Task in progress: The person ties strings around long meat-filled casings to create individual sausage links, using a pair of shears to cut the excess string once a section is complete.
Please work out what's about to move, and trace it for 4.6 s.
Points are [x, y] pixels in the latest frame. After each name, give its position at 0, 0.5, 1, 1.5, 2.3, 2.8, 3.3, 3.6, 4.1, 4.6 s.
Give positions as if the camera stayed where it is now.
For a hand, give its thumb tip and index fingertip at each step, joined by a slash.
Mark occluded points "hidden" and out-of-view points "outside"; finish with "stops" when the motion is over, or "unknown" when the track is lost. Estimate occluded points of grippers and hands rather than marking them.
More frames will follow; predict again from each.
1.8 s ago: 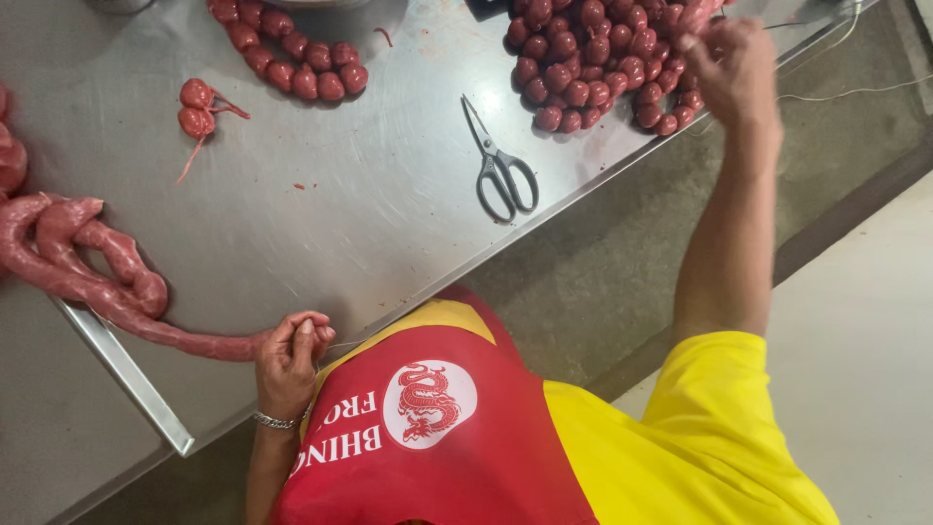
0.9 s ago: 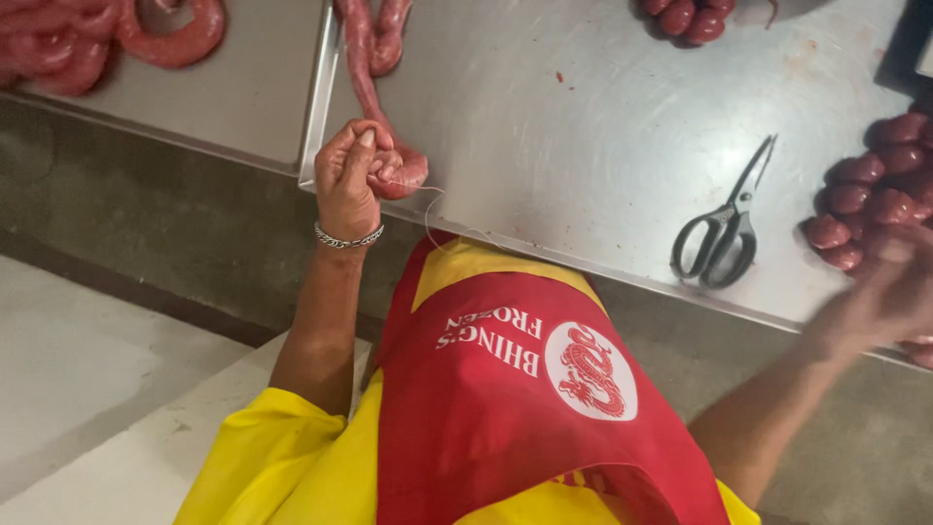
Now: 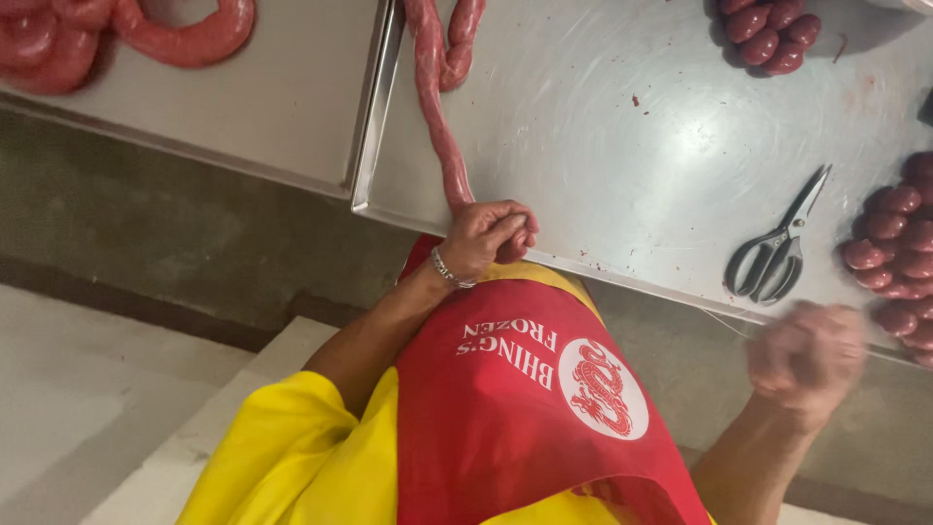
long meat-filled sausage casing: [427, 73] [457, 45] [461, 51] [456, 56] [459, 50] [450, 63] [452, 71] [462, 74] [472, 74] [504, 90]
thin white string: [714, 316] [666, 299] [615, 258] [624, 260] [601, 229] [623, 237] [697, 280] [702, 269] [701, 245] hidden
left hand: [524, 216]/[535, 228] [604, 230]/[602, 245] [620, 242]/[623, 231] [589, 229]/[592, 234] [599, 228]/[602, 217] [598, 233]/[608, 221] [604, 205]/[603, 207] [599, 222]/[614, 196] [511, 232]/[518, 200] [558, 248]/[532, 214]
right hand: [815, 330]/[787, 329] [671, 304]/[665, 318] [604, 281]/[606, 262] [643, 262]/[629, 262] [602, 255]/[600, 238] [634, 221]/[618, 233] [694, 293]/[693, 297] [781, 294]/[763, 296] [564, 253]/[572, 206] [625, 232]/[650, 172]

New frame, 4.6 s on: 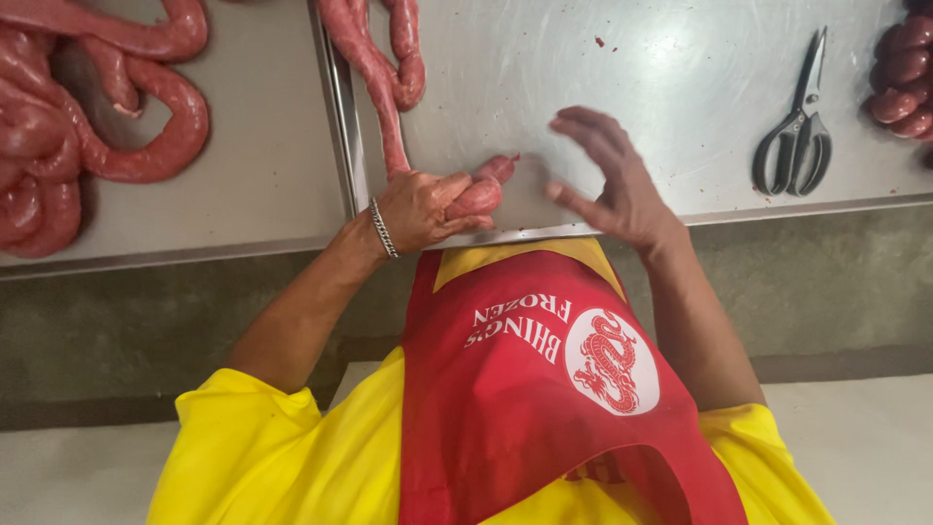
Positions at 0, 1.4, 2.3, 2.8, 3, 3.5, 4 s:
long meat-filled sausage casing: [380, 88] [366, 205] [394, 219] [354, 173] [345, 184] [351, 188] [354, 205]
left hand: [489, 227]/[456, 200] [377, 209]/[372, 199] [420, 226]/[411, 203] [418, 186]/[388, 169] [419, 198]/[383, 189] [400, 222]/[406, 174] [450, 230]/[420, 230]
right hand: [542, 192]/[548, 123] [577, 198]/[581, 143] [408, 43]/[391, 29] unknown

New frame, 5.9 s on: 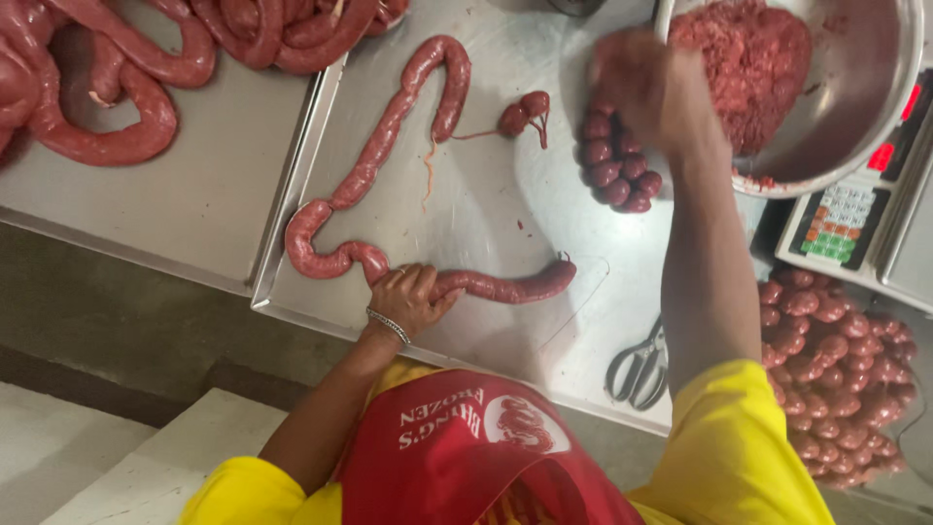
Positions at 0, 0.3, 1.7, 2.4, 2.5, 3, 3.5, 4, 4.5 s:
long meat-filled sausage casing: [306, 260] [318, 266] [319, 282] [307, 278] [298, 281] [255, 275] [267, 282] [266, 270] [262, 279]
thin white string: [586, 299] [586, 299] [586, 299] [586, 299] [586, 299] [586, 299] [559, 356] [657, 467] [519, 467]
left hand: [458, 288]/[430, 281] [463, 284]/[437, 268] [467, 295]/[446, 274] [429, 350]/[402, 343] [416, 337]/[392, 334] [465, 318]/[462, 291] [496, 330]/[498, 329] [503, 306]/[489, 328] [503, 294]/[505, 320]
right hand: [624, 76]/[614, 75] outside [516, 300]/[558, 262] [523, 332]/[529, 317] [534, 318]/[540, 311] [696, 435]/[685, 428] [530, 329]/[555, 273] [685, 515]/[691, 510] [523, 498]/[517, 507]

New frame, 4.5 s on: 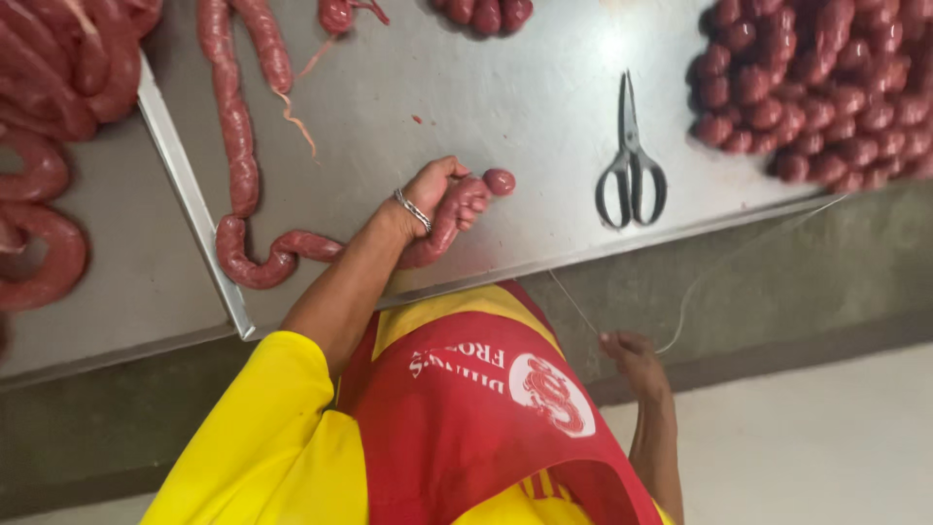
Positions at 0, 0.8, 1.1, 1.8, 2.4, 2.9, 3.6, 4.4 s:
long meat-filled sausage casing: [238, 268] [272, 261] [265, 254] [272, 267] [273, 266] [262, 287] [284, 268] [272, 269]
thin white string: [583, 314] [623, 227] [724, 219] [764, 228] [716, 256] [683, 275] [627, 219] [659, 281]
left hand: [471, 161]/[487, 187] [467, 167]/[466, 193] [470, 160]/[477, 193] [458, 199]/[463, 172] [460, 183]/[464, 219] [445, 180]/[453, 200] [465, 191]/[465, 225] [453, 205]/[472, 202]
right hand: [606, 337]/[605, 347] [458, 244]/[431, 196] [759, 236]/[743, 208] [703, 236]/[695, 227] [642, 251]/[634, 249] [615, 310]/[618, 312] [527, 242]/[508, 216] [681, 298]/[672, 297]

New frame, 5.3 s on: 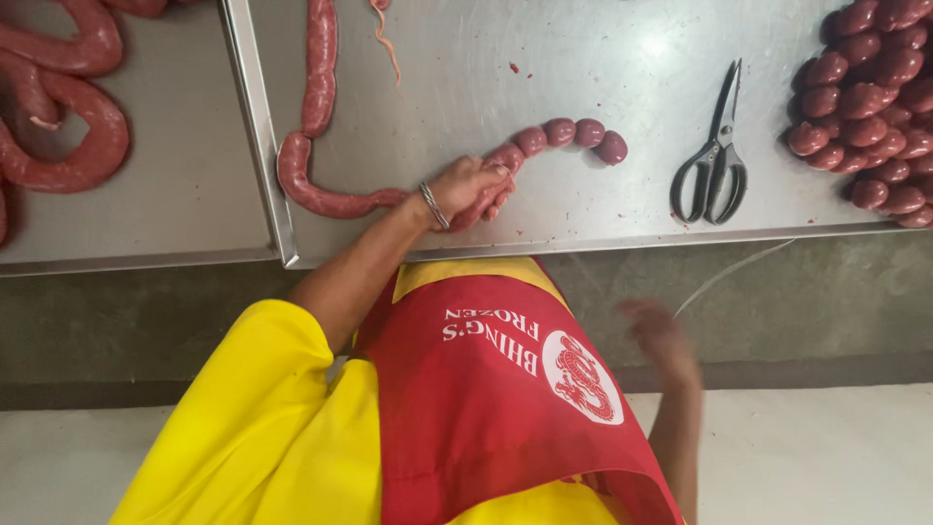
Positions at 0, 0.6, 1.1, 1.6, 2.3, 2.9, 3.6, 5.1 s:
long meat-filled sausage casing: [306, 194] [322, 191] [322, 200] [307, 193] [331, 190] [330, 198] [334, 196] [337, 188]
thin white string: [692, 298] [621, 270] [540, 225] [620, 301] [573, 220] [691, 265] [604, 233] [656, 280]
left hand: [504, 173]/[507, 198] [504, 208]/[500, 208] [504, 178]/[491, 213] [477, 171]/[467, 180] [497, 199]/[501, 215] [485, 183]/[486, 194] [495, 195]/[495, 215] [483, 174]/[488, 192]
right hand: [646, 314]/[637, 309] [696, 248]/[717, 219] [579, 254]/[565, 249] [619, 331]/[612, 337] [583, 116]/[589, 70] [714, 275]/[700, 263] [729, 192]/[733, 174] [700, 313]/[691, 316]

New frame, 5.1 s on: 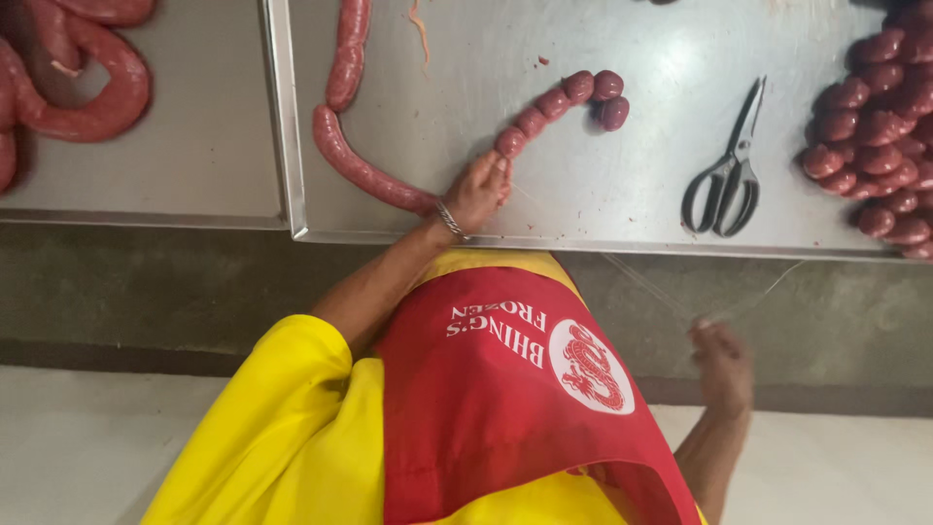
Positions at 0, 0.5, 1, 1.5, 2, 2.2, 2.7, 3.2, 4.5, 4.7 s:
long meat-filled sausage casing: [350, 166] [361, 162] [360, 174] [351, 176] [358, 175] [359, 180] [353, 168] [369, 181] [384, 209] [382, 201]
thin white string: [656, 292] [730, 236] [631, 259] [689, 312] [634, 219] [684, 287] [637, 276] [707, 302] [742, 260] [773, 247]
left hand: [501, 168]/[503, 187] [512, 189]/[512, 190] [531, 161]/[530, 170] [522, 159]/[518, 154] [517, 153]/[521, 163] [511, 146]/[519, 160] [524, 150]/[524, 158] [433, 220]/[425, 193] [479, 147]/[483, 153] [491, 145]/[498, 142]
right hand: [696, 328]/[687, 329] [527, 177]/[510, 122] [610, 262]/[625, 228] [748, 345]/[778, 333] [724, 277]/[716, 267] [766, 311]/[745, 314] [652, 301]/[643, 308] [813, 353]/[819, 349] [600, 78]/[622, 39] [492, 149]/[454, 113]

